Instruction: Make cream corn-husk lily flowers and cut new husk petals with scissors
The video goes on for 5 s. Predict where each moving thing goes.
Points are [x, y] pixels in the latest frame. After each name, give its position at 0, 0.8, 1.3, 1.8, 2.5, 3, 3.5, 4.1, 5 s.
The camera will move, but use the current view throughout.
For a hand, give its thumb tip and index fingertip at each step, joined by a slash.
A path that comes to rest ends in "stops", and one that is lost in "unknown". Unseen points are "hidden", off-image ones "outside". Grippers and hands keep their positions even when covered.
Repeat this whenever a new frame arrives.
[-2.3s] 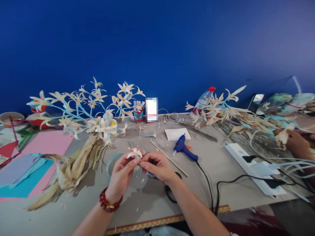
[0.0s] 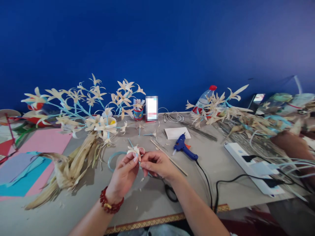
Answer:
left hand: [139, 157]/[141, 159] [139, 156]/[139, 158] [139, 156]/[141, 159] [138, 155]/[138, 157] [138, 156]/[140, 157] [138, 156]/[137, 157] [141, 157]/[139, 157] [142, 158]/[144, 158] [133, 156]/[132, 157]
right hand: [141, 163]/[142, 167] [140, 161]/[141, 166] [140, 162]/[141, 168] [139, 160]/[141, 167] [140, 161]/[142, 166] [141, 159]/[141, 166] [143, 160]/[143, 165] [142, 161]/[146, 169] [176, 186]/[177, 181]

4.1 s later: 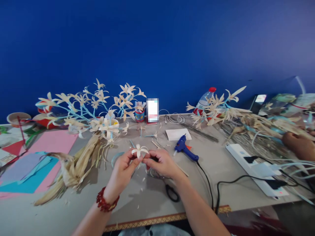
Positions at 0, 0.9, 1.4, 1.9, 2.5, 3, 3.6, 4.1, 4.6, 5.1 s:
cream corn-husk lily flower: [139, 151] [132, 149] [128, 150] [128, 151] [127, 152] [126, 151] stops
black-handled scissors: [168, 186] [168, 186] [175, 188] [143, 187] [136, 183] [135, 180] [135, 179] stops
left hand: [143, 157]/[145, 157] [134, 155]/[133, 156] [130, 155]/[131, 156] [132, 157]/[133, 158] [130, 158]/[131, 161] [129, 158]/[129, 160] [129, 158]/[129, 159] [130, 158]/[130, 160] [128, 158]/[128, 160] [129, 158]/[127, 160]
right hand: [143, 160]/[147, 168] [176, 186]/[177, 180] [184, 193]/[182, 188] [141, 194]/[150, 194] [135, 186]/[144, 188] [134, 186]/[144, 188] [133, 185]/[144, 187] stops

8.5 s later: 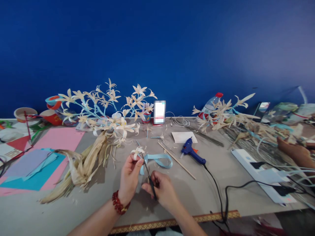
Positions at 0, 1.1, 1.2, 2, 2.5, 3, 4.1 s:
cream corn-husk lily flower: [138, 153] [139, 152] [136, 151] [137, 174] [132, 164] [123, 184] [135, 190]
black-handled scissors: [150, 177] [151, 176] [153, 175] [165, 183] stops
small blue stem with husk tuft: [138, 144] [138, 144] [138, 144] [138, 144] [138, 144] [138, 144] [136, 154]
left hand: [142, 159]/[140, 161] [142, 159]/[141, 161] [139, 157]/[138, 159] [140, 174]/[141, 175] [134, 170]/[132, 169] [127, 192]/[127, 191] [136, 196]/[136, 197]
right hand: [141, 185]/[154, 186] [142, 182]/[155, 185] [145, 179]/[157, 184] [170, 194]/[173, 183] [171, 194]/[171, 177] [174, 196]/[172, 184] [134, 148]/[130, 151]

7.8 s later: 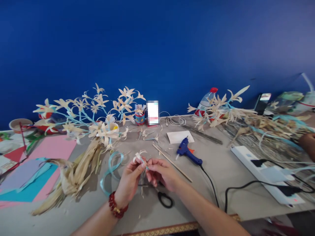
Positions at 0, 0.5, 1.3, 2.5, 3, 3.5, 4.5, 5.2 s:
blue hot glue gun: [187, 151] [187, 151] [186, 152] [183, 177] hidden hidden [171, 189] [170, 191]
right hand: [147, 166]/[148, 170] [148, 166]/[145, 173] [190, 158]/[188, 150] [178, 185]/[174, 182] unknown

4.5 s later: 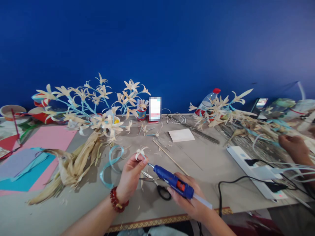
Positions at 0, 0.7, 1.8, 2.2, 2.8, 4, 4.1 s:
blue hot glue gun: [174, 182] [173, 184] [173, 183] [188, 153] [185, 149] stops
right hand: [171, 189]/[171, 187] [171, 190]/[170, 188] [172, 188]/[173, 185] [188, 159]/[190, 154] [164, 170]/[160, 169] [151, 164]/[149, 158] [160, 161]/[158, 156]

